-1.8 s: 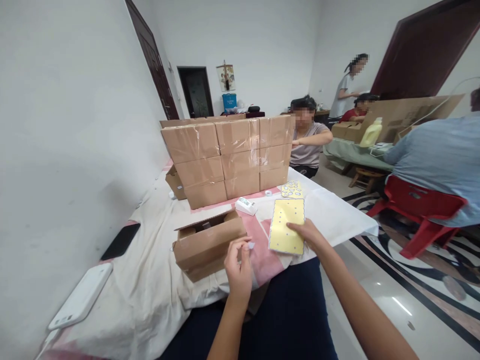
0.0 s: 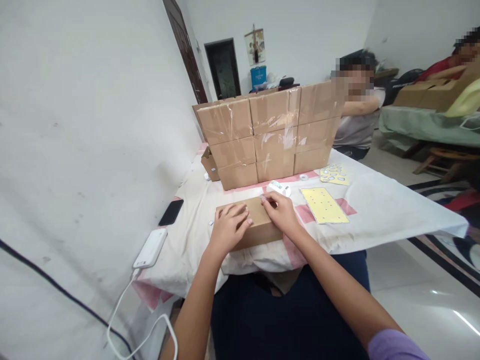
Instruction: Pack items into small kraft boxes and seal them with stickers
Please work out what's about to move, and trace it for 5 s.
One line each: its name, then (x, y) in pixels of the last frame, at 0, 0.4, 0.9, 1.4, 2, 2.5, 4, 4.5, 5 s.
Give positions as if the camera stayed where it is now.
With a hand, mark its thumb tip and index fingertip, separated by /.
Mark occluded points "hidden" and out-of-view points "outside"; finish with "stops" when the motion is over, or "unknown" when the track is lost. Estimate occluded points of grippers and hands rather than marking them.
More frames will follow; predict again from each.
small kraft box: (251, 223) (255, 220) (257, 214) (257, 216) (256, 217) (255, 217) (375, 152) (338, 137) (293, 142)
small blue-edged sticker: (263, 198) (272, 195) (281, 215) (283, 213) (282, 213) (282, 214) hidden hidden hidden
left hand: (250, 220)/(251, 214) (247, 222)/(249, 214) (244, 226)/(252, 210) (246, 226)/(251, 210) (244, 226)/(251, 211) (241, 227)/(250, 211) unknown
right hand: (264, 199)/(261, 202) (274, 194)/(275, 196) (286, 215)/(283, 215) (287, 213)/(281, 212) (285, 217)/(280, 210) (290, 223)/(282, 216) (374, 167)/(397, 158) (335, 149)/(349, 136) (215, 193)/(209, 183)

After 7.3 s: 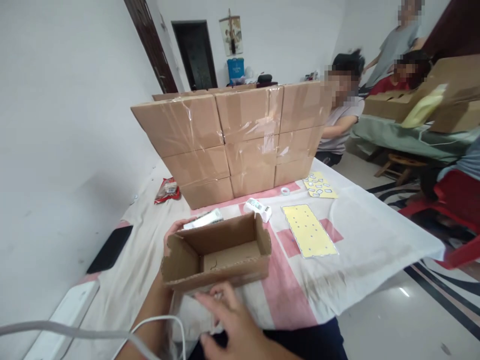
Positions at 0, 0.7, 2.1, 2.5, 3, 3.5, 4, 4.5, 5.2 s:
small kraft box: hidden (179, 268) (203, 260) (213, 252) (225, 251) stops
green and white drink carton: hidden (202, 253) (232, 265) (232, 265) hidden hidden hidden hidden hidden
right hand: (205, 350)/(195, 303) (208, 276)/(198, 250) (218, 245)/(216, 235) (273, 256)/(251, 251) (268, 254)/(253, 235) (266, 201)/(267, 207) (260, 206)/(262, 206) (268, 207)/(268, 212) (268, 214)/(272, 216)

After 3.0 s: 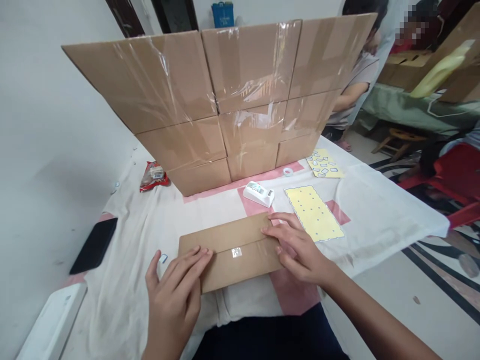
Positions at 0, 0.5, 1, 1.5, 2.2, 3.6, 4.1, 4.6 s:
small kraft box: (231, 253) (235, 252) (233, 252) (233, 250) (232, 251) hidden hidden outside
left hand: (196, 272)/(207, 248) (231, 276)/(226, 247) stops
right hand: (280, 250)/(263, 230) (270, 185)/(271, 191) (263, 190)/(266, 190) (272, 191)/(272, 196) (273, 199)/(278, 201) (275, 199)/(283, 199) (297, 227)/(302, 228) outside

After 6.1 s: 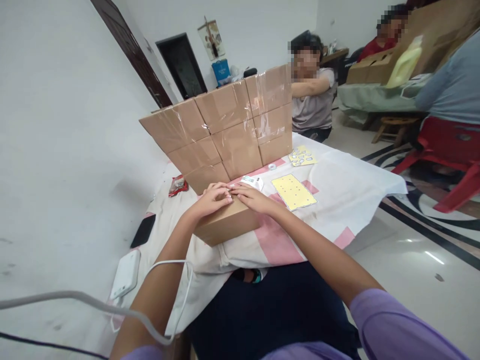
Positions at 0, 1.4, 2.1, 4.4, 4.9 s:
left hand: (233, 199)/(229, 203) (232, 196)/(231, 191) outside/(287, 332) unknown
right hand: (238, 195)/(229, 193) (240, 197)/(231, 197) outside (277, 230)/(269, 224) (303, 154)/(306, 160)

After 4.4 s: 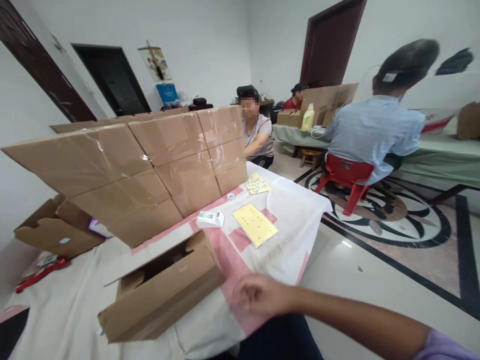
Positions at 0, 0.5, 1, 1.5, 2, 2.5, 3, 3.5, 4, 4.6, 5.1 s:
small kraft box: (163, 290) (163, 290) (163, 290) (163, 290) (161, 284) (156, 289) (162, 294) (167, 307) (181, 284) (174, 292) (162, 306)
small blue-edged sticker: hidden (258, 188) (241, 201) (215, 251) (213, 254) (212, 261) hidden hidden hidden hidden hidden
right hand: (248, 281)/(239, 276) (258, 182)/(261, 187) (243, 197)/(242, 200) (214, 249)/(216, 248) (212, 249)/(203, 238) (215, 264)/(203, 241) (189, 250)/(183, 240) (192, 263)/(184, 248) (193, 266)/(185, 253) (195, 259)/(187, 260) (190, 280)/(178, 272)

